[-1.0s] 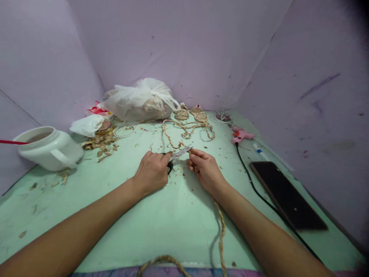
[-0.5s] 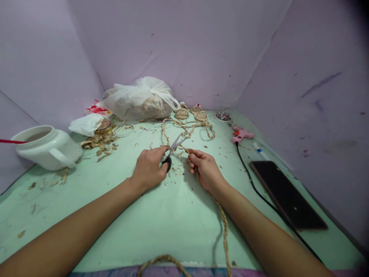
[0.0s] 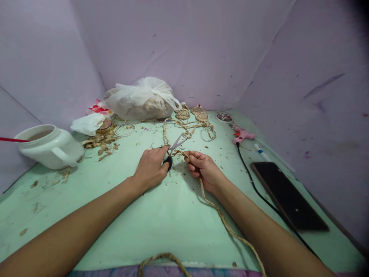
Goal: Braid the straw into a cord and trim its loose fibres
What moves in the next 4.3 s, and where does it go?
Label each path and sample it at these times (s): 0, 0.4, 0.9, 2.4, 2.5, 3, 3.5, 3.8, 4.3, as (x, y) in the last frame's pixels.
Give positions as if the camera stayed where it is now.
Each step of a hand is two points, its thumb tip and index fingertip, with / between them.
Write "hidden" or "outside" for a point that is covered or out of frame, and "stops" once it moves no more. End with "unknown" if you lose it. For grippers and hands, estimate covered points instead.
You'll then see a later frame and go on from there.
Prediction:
black-handled scissors: (172, 150) (171, 149) (157, 143) (129, 136) stops
braided straw cord: (187, 155) (185, 158) (185, 155) (174, 151) (173, 150) (174, 155) (174, 148) (175, 153) (182, 151)
left hand: (167, 161)/(171, 149) (166, 161)/(170, 148) (167, 151)/(161, 143) (160, 116)/(159, 116) (154, 107)/(150, 112) (159, 109)/(155, 118) (163, 98)/(159, 111) (165, 112)/(160, 115) unknown
right hand: (187, 157)/(185, 156) (187, 158)/(183, 155) (187, 158)/(187, 155) (183, 158)/(177, 161) (182, 157)/(174, 169) (175, 166)/(177, 179) (181, 149)/(169, 154) (176, 155)/(176, 167) (183, 155)/(178, 159)

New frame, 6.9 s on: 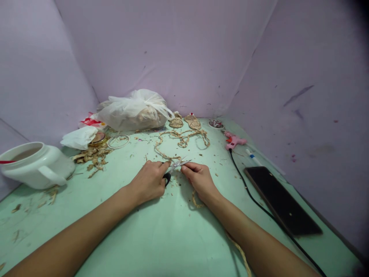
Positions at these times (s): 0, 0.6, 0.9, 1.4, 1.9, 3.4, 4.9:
black-handled scissors: (171, 169) (167, 162) (170, 167) (173, 168) (170, 168) (170, 170) (146, 150)
braided straw cord: (183, 164) (184, 163) (186, 164) (184, 164) (183, 165) (183, 164) (163, 184)
left hand: (162, 178)/(172, 168) (162, 172)/(168, 162) (166, 178)/(171, 162) (167, 179)/(172, 170) (167, 177)/(171, 165) (165, 178)/(171, 173) (157, 157)/(154, 148)
right hand: (182, 167)/(180, 171) (185, 169)/(181, 164) (186, 169)/(189, 168) (185, 170)/(189, 170) (184, 170)/(189, 171) (184, 171)/(185, 172) (170, 195)/(160, 201)

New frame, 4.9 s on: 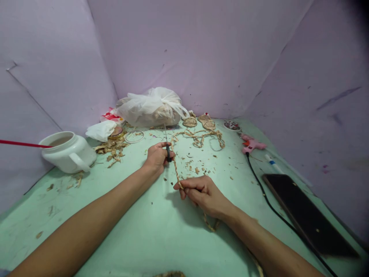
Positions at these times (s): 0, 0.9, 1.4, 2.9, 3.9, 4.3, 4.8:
black-handled scissors: (167, 145) (180, 147) (180, 150) (182, 162) (168, 147) (175, 141) (177, 148)
braided straw cord: (178, 180) (188, 177) (189, 172) (200, 159) (182, 176) (182, 175) (192, 165)
left hand: (172, 154)/(170, 145) (188, 158)/(182, 147) (186, 158)/(182, 149) (176, 171)/(183, 159) (177, 152)/(171, 145) (179, 154)/(176, 144) (183, 158)/(179, 154)
right hand: (186, 192)/(176, 196) (188, 174)/(187, 174) (190, 174)/(189, 171) (199, 164)/(198, 159) (186, 186)/(179, 182) (179, 185)/(183, 176) (193, 170)/(193, 167)

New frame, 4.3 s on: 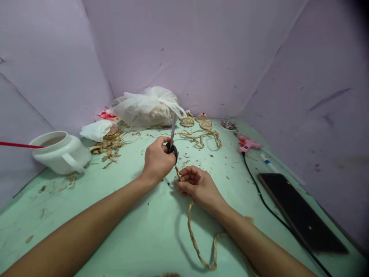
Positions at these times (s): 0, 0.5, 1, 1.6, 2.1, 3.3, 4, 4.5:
black-handled scissors: (172, 141) (174, 148) (184, 163) (182, 165) (184, 164) (173, 154) (183, 162) (181, 162)
braided straw cord: (179, 175) (188, 166) (197, 160) (197, 161) (194, 164) (200, 161) (196, 158) (196, 160)
left hand: (176, 154)/(173, 144) (180, 158)/(176, 154) (175, 175)/(180, 159) (173, 174)/(179, 158) (174, 175)/(180, 158) (166, 164)/(173, 156) (174, 175)/(179, 157) (168, 172)/(178, 159)
right hand: (175, 185)/(179, 176) (189, 171)/(189, 167) (195, 166)/(198, 159) (194, 167)/(196, 161) (193, 168)/(195, 162) (200, 158)/(196, 160) (197, 161)/(193, 156) (196, 163)/(192, 158)

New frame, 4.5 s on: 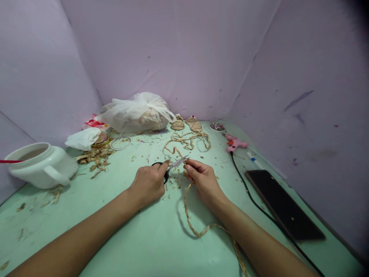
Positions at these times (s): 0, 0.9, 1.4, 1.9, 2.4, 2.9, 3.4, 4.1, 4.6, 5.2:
black-handled scissors: (172, 166) (174, 167) (174, 166) (175, 169) (171, 162) (172, 165) (165, 159) (164, 158) (159, 156) (165, 162)
left hand: (159, 178)/(169, 163) (163, 179)/(171, 164) (166, 179)/(171, 164) (162, 177)/(172, 168) (164, 176)/(169, 160) (164, 178)/(170, 162) (161, 171)/(167, 160) (163, 172)/(166, 160) (166, 166)/(163, 156) (165, 174)/(169, 162)
right hand: (185, 166)/(182, 162) (186, 165)/(183, 165) (187, 164)/(187, 163) (187, 165)/(186, 164) (189, 161)/(187, 165) (186, 166)/(191, 172) (187, 165)/(182, 161) (185, 173)/(181, 163) (183, 168)/(181, 166) (190, 178)/(182, 162)

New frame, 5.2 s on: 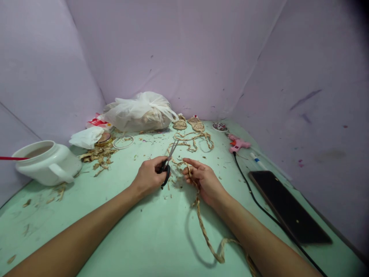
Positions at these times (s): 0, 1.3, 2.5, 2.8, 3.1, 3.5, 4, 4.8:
black-handled scissors: (168, 161) (174, 169) (166, 159) (172, 165) (177, 169) (175, 164) (175, 163) (164, 157)
braided straw cord: (187, 168) (186, 166) (192, 166) (185, 172) (185, 170) (186, 169) (185, 170) (177, 174)
right hand: (193, 177)/(184, 161) (185, 169)/(185, 172) (198, 170)/(194, 168) (184, 173)/(184, 175) (184, 170)/(185, 169) (188, 171)/(186, 165) (184, 171)/(186, 167) (178, 179)/(178, 171)

